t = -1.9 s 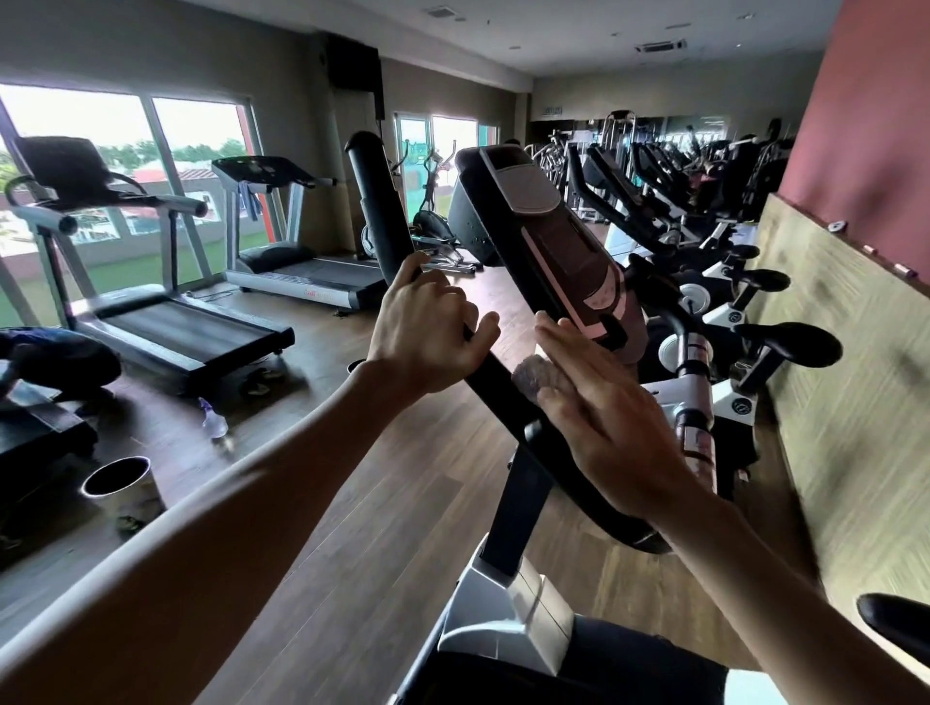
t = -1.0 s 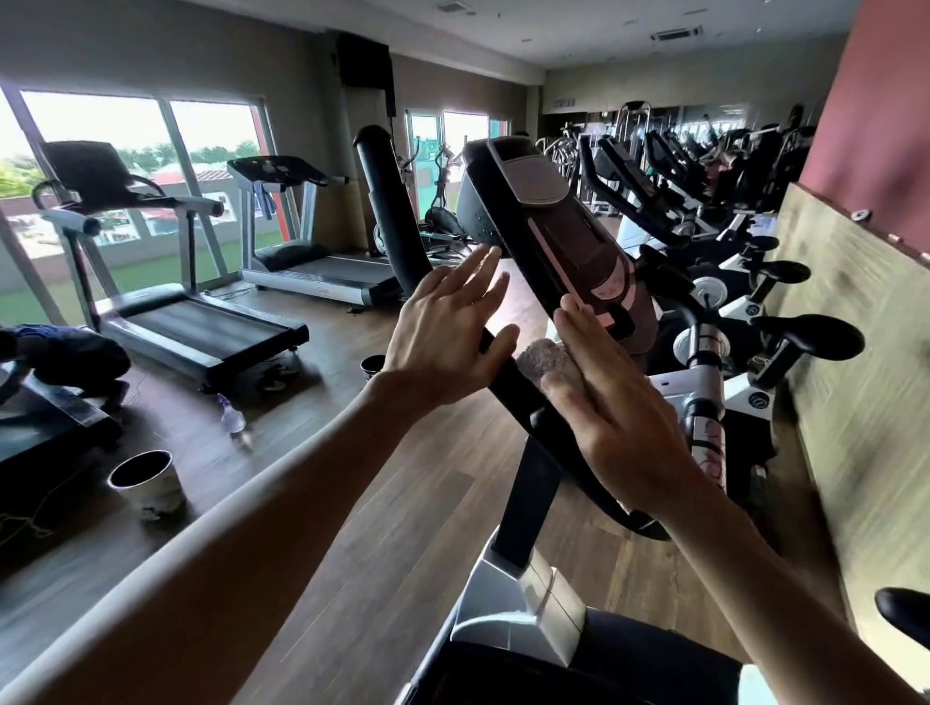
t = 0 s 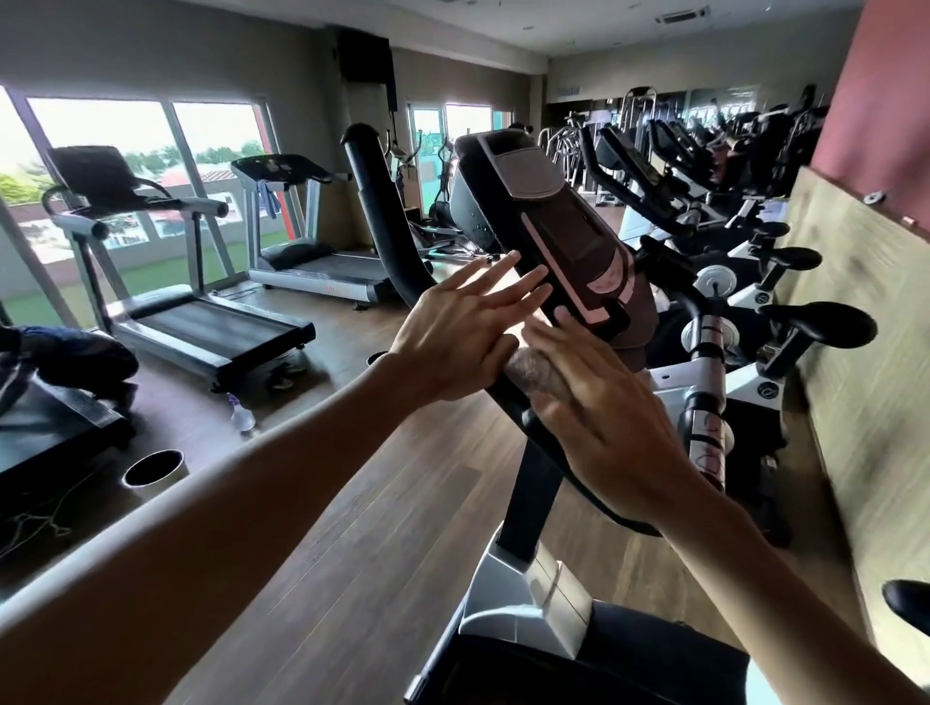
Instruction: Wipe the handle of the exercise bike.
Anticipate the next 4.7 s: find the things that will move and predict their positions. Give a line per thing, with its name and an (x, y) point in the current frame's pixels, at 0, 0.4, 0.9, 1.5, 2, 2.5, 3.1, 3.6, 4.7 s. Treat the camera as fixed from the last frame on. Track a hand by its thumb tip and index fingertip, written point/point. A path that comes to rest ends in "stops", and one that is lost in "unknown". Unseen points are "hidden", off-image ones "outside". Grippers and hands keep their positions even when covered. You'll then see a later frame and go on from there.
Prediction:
white cleaning cloth: (535, 374) (678, 420) (711, 502) (672, 510) (732, 437) (664, 507) (678, 511) (678, 506) (704, 426)
left hand: (509, 326)/(540, 288) (512, 329)/(543, 286) (600, 369)/(583, 333) (591, 366)/(579, 366) (590, 371)/(573, 400) (603, 368)/(568, 399) (593, 359)/(540, 369) (593, 363)/(543, 376) (587, 385)/(535, 371)
right hand: (536, 383)/(523, 325) (700, 403)/(676, 387) (700, 548)/(682, 401) (639, 558)/(657, 391) (709, 475)/(703, 372) (646, 534)/(651, 476) (665, 519)/(644, 472) (655, 495)/(640, 476) (701, 407)/(675, 401)

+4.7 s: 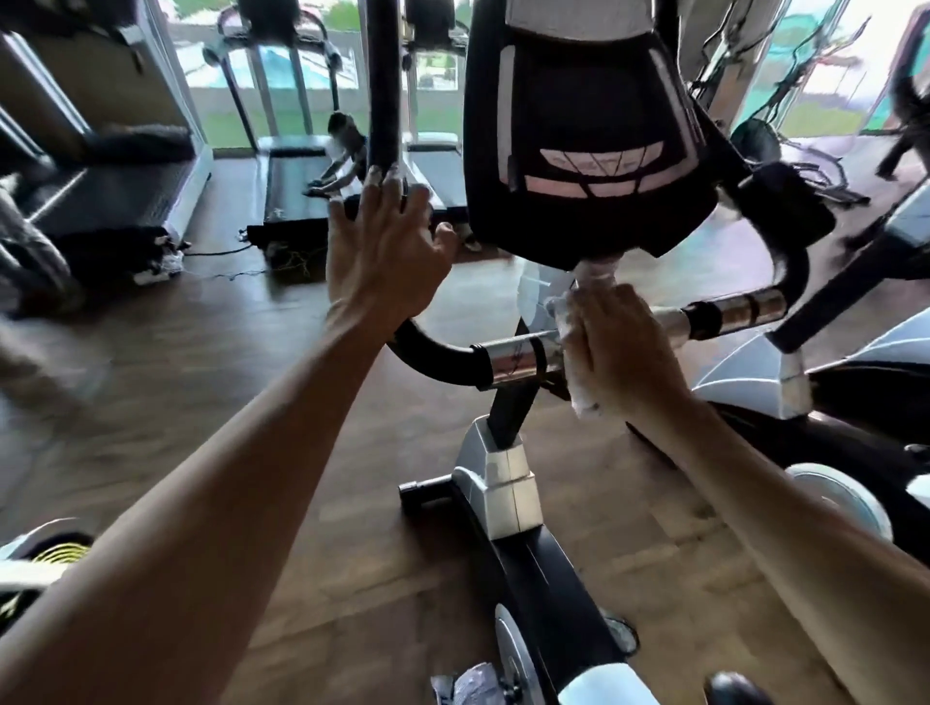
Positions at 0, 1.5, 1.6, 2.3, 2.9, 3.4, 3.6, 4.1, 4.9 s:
white cleaning cloth: (577, 349) (552, 373) (533, 367) (537, 371) (527, 371) (523, 384) (502, 381) (541, 378) (520, 383)
left hand: (441, 225)/(417, 198) (461, 218)/(401, 170) (458, 219)/(399, 173) (461, 224)/(403, 192) (461, 226)/(406, 199) (464, 234)/(405, 201) (453, 242)/(408, 203) (453, 250)/(413, 196) (429, 249)/(408, 165)
right hand: (572, 321)/(574, 315) (537, 299)/(529, 313) (523, 325)/(508, 323) (533, 315)/(514, 301) (529, 361)/(516, 324) (504, 312)/(498, 311) (480, 337)/(466, 319) (532, 311)/(519, 292) (507, 327)/(493, 306)

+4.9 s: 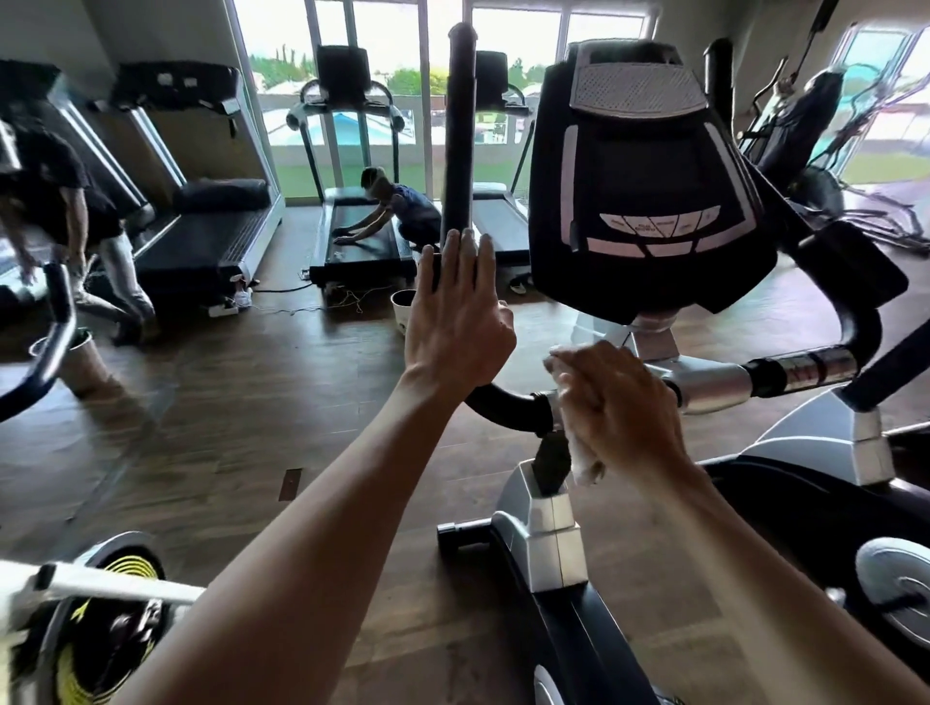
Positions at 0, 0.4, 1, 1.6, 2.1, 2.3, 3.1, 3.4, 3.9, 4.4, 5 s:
white cleaning cloth: (578, 432) (521, 418) (511, 415) (390, 486) (242, 408) (228, 356) (384, 251) (470, 230) (597, 238) (742, 251) (899, 271)
left hand: (495, 302)/(480, 229) (494, 300)/(475, 228) (517, 316)/(488, 250) (297, 457)/(302, 429) (177, 384)/(184, 385) (182, 343)/(185, 345) (372, 244)/(371, 247) (460, 232)/(460, 235) (601, 237)/(603, 242) (760, 255)/(750, 270) (905, 256)/(922, 277)
right hand: (567, 377)/(553, 356) (490, 382)/(509, 376) (485, 430)/(504, 375) (357, 490)/(369, 451) (209, 395)/(232, 383) (198, 334)/(225, 332) (376, 238)/(385, 235) (464, 219)/(473, 219) (597, 222)/(612, 232) (747, 238)/(763, 243) (882, 261)/(905, 287)

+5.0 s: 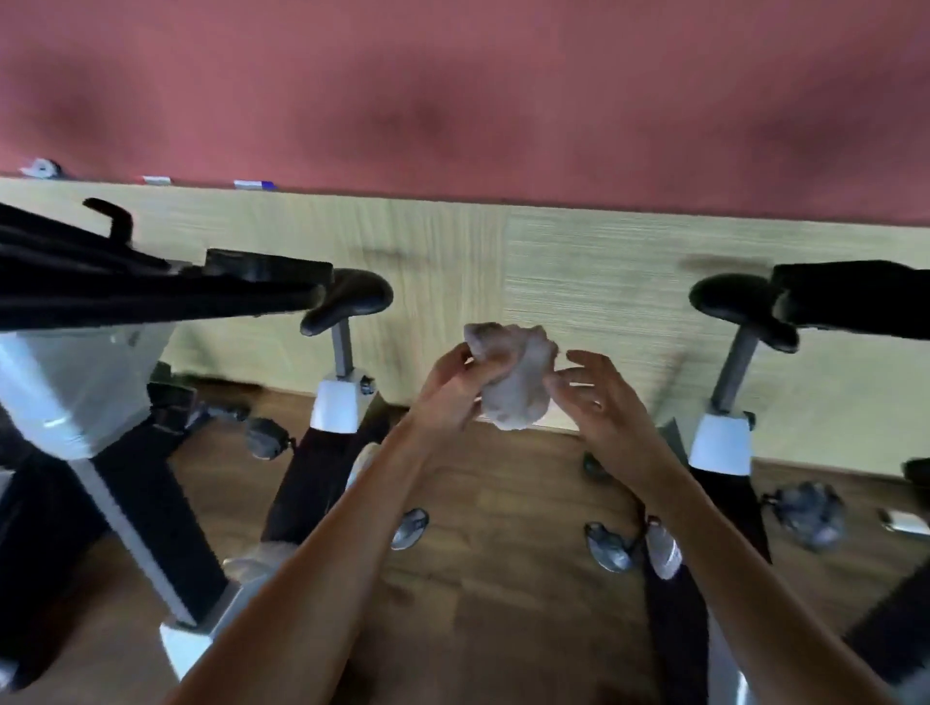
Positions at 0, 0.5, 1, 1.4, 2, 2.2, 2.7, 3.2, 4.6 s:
white cleaning cloth: (511, 375) (607, 299) (710, 184) (849, 115) outside outside hidden outside hidden
left hand: (513, 360)/(517, 351) (592, 262)/(608, 289) (737, 160)/(720, 155) (890, 86)/(875, 94) outside unknown
right hand: (535, 383)/(555, 358) (596, 304)/(645, 271) (682, 238)/(690, 220) (797, 181)/(800, 143) unknown

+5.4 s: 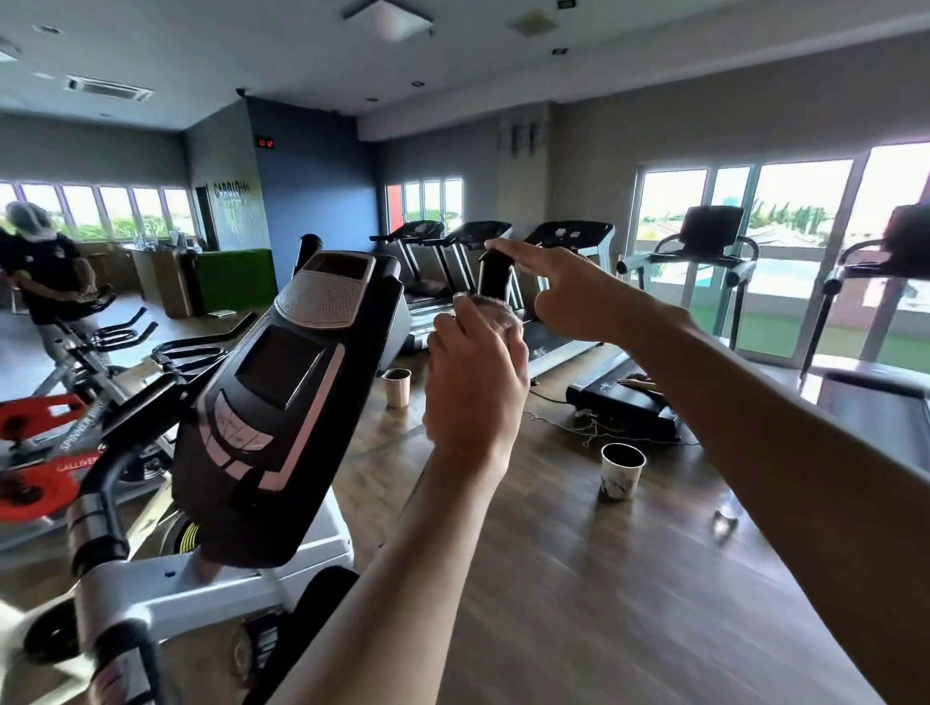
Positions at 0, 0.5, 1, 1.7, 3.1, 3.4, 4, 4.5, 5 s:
white cleaning cloth: (494, 317) (495, 327) (489, 301) (483, 316) (495, 287) (485, 326) (473, 330) (473, 393) (480, 379)
left hand: (507, 334)/(455, 312) (510, 343)/(453, 314) (519, 290)/(472, 282) (500, 310)/(470, 287) (485, 279)/(519, 245) (473, 316)/(514, 292) (452, 315)/(499, 269) (456, 376)/(497, 343) (469, 361)/(508, 338)
right hand: (549, 299)/(488, 234) (554, 296)/(488, 232) (558, 295)/(495, 246) (505, 264)/(472, 248) (477, 277)/(499, 258) (466, 278)/(490, 251) (501, 289)/(512, 257) (478, 292)/(510, 259) (480, 300)/(507, 256)

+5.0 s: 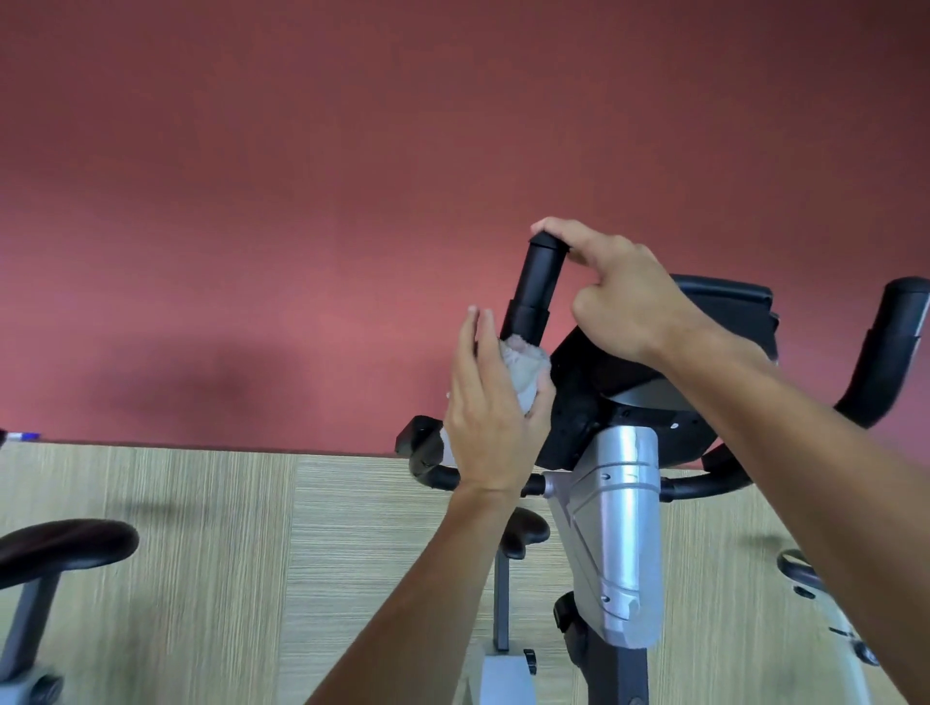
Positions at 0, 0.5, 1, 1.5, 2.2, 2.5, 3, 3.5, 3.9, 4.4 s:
white cleaning cloth: (516, 375) (518, 353) (515, 366) (503, 402) (477, 412) (467, 410) (463, 408) (476, 430) (478, 423) (450, 442)
left hand: (534, 360)/(480, 315) (538, 336)/(487, 287) (532, 349)/(484, 306) (524, 391)/(479, 345) (517, 417)/(492, 376) (502, 424)/(489, 398) (501, 417)/(464, 411) (484, 441)/(443, 385) (489, 432)/(437, 377) (462, 444)/(414, 401)
right hand: (595, 299)/(532, 234) (594, 300)/(531, 231) (589, 309)/(534, 226) (591, 323)/(543, 218) (470, 358)/(502, 372) (474, 373)/(519, 380) (484, 355)/(526, 368) (489, 372)/(486, 330) (460, 399)/(483, 348) (414, 427)/(447, 365)

